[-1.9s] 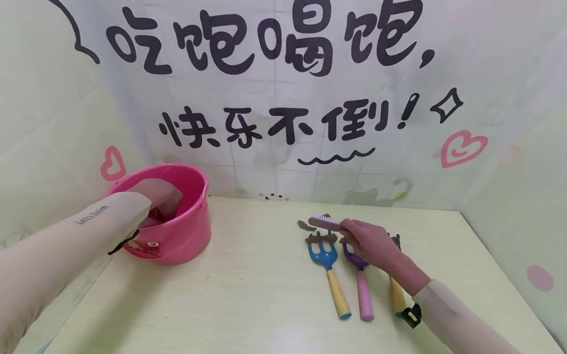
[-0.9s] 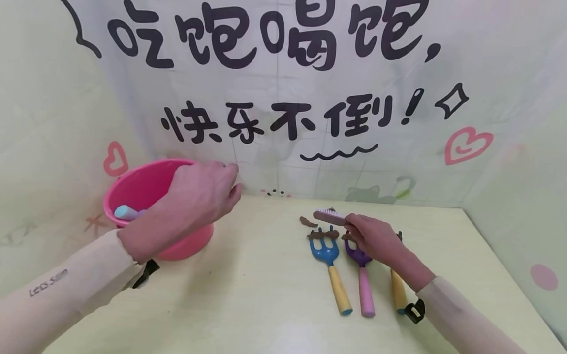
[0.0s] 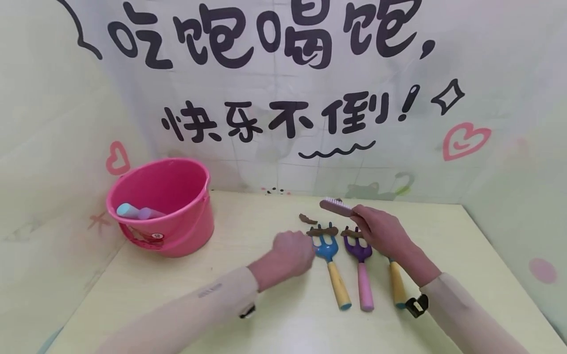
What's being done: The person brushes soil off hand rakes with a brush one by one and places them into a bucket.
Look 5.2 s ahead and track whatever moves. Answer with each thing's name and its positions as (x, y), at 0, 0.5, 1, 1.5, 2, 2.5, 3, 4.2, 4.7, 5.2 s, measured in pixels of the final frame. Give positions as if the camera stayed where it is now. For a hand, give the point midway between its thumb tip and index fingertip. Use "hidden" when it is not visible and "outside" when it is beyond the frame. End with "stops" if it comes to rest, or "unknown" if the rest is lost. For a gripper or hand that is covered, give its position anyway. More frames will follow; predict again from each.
small brown brush with white bristles: (343, 209) (347, 210) (345, 213) (344, 213) (346, 210) (342, 212) (313, 218) (305, 218) (306, 216) (308, 214)
blue hand rake with yellow handle: (331, 265) (332, 264) (324, 262) (318, 259) (308, 255) (299, 249) (291, 247) stops
left hand: (295, 257) (329, 270) (317, 267) (312, 263) (302, 259) (293, 252) (286, 251) (290, 244) stops
right hand: (344, 220) (347, 220) (346, 222) (346, 222) (347, 220) (343, 221) (316, 225) (305, 226) (307, 224) (311, 219)

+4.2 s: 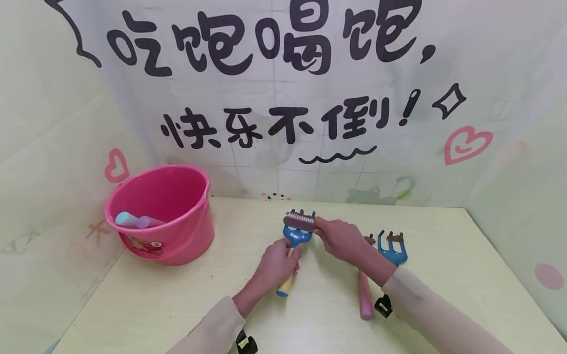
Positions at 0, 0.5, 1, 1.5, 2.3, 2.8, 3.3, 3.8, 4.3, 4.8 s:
small brown brush with white bristles: (306, 223) (306, 222) (309, 219) (309, 217) (315, 206) (323, 203) (335, 207) (337, 212) (337, 215) (342, 216)
blue hand rake with yellow handle: (292, 251) (293, 252) (293, 252) (293, 251) (293, 253) (290, 252) (285, 250) (270, 241) (256, 236) (217, 223)
left hand: (291, 251) (292, 252) (292, 252) (293, 250) (292, 250) (291, 250) (284, 248) (269, 240) (255, 233) (221, 220)
right hand: (306, 232) (308, 230) (311, 225) (313, 223) (320, 213) (327, 211) (339, 215) (340, 222) (340, 226) (344, 228)

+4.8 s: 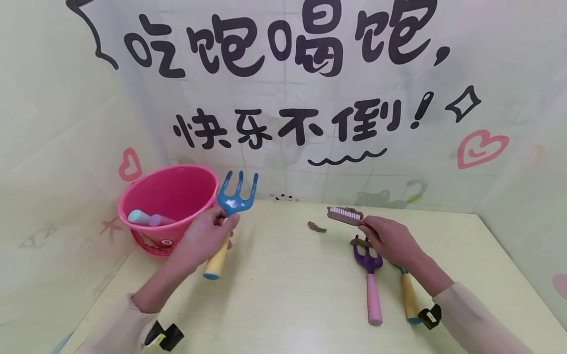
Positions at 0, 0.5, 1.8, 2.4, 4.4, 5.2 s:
small brown brush with white bristles: (351, 218) (349, 220) (351, 225) (348, 228) (344, 232) (345, 232)
blue hand rake with yellow handle: (227, 222) (189, 202) (165, 197) (169, 202) hidden (171, 220)
left hand: (230, 220) (192, 207) (163, 205) (170, 206) unknown
right hand: (353, 231) (353, 233) (355, 238) (353, 242) stops

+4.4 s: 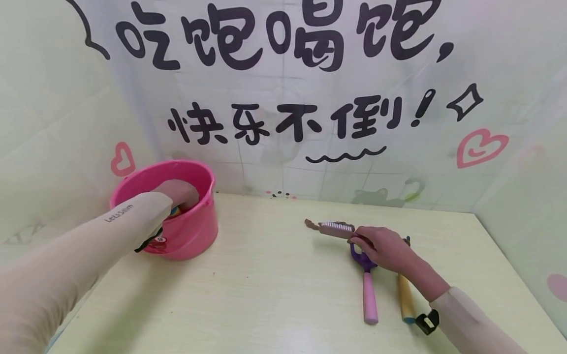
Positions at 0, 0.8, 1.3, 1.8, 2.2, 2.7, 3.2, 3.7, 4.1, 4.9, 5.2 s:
small brown brush with white bristles: (342, 231) (342, 231) (345, 229) (351, 229) (349, 226) (351, 223) (350, 222) (350, 222) (348, 223) (351, 222) (354, 222)
purple hand rake with pink handle: (368, 275) (368, 275) (368, 275) (368, 275) (368, 275) (368, 275) (368, 275) (369, 276) (359, 272) (358, 271) (351, 262)
right hand: (347, 243) (347, 243) (349, 241) (354, 243) (353, 241) (354, 237) stops

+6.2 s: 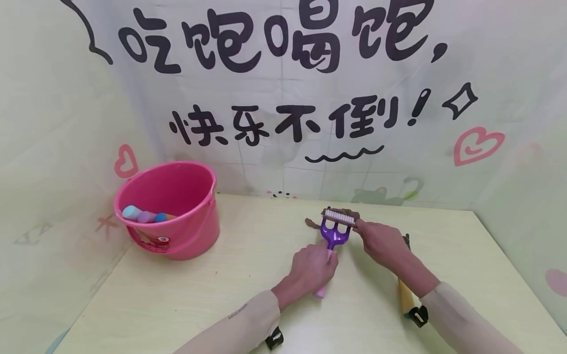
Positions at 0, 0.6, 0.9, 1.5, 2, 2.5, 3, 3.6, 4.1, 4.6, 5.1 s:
small brown brush with white bristles: (346, 219) (345, 214) (351, 207) (351, 214) (352, 213) (353, 215) (352, 219) stops
purple hand rake with pink handle: (330, 253) (325, 253) (324, 253) (314, 253) (292, 244) (273, 236) (255, 236) (234, 223) (203, 204) (178, 194) (163, 183)
left hand: (324, 256) (318, 258) (317, 257) (308, 257) (288, 247) (268, 241) (252, 241) (230, 229) (201, 212) (173, 202) (161, 191)
right hand: (349, 233) (352, 224) (355, 222) (353, 229) (355, 228) (355, 230) (353, 234) stops

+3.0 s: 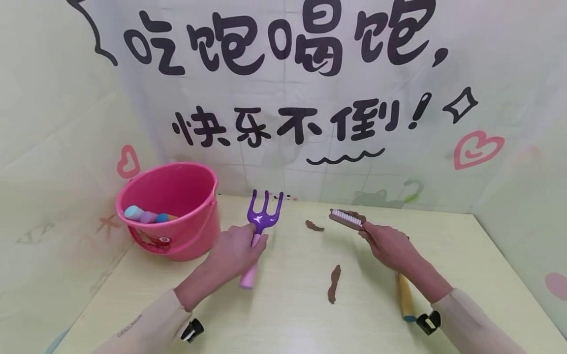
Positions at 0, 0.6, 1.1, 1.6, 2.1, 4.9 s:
purple hand rake with pink handle: (257, 237) (236, 224) (205, 204) (180, 195) (166, 184) (176, 212)
left hand: (253, 242) (232, 230) (203, 212) (176, 202) (164, 191) (185, 217)

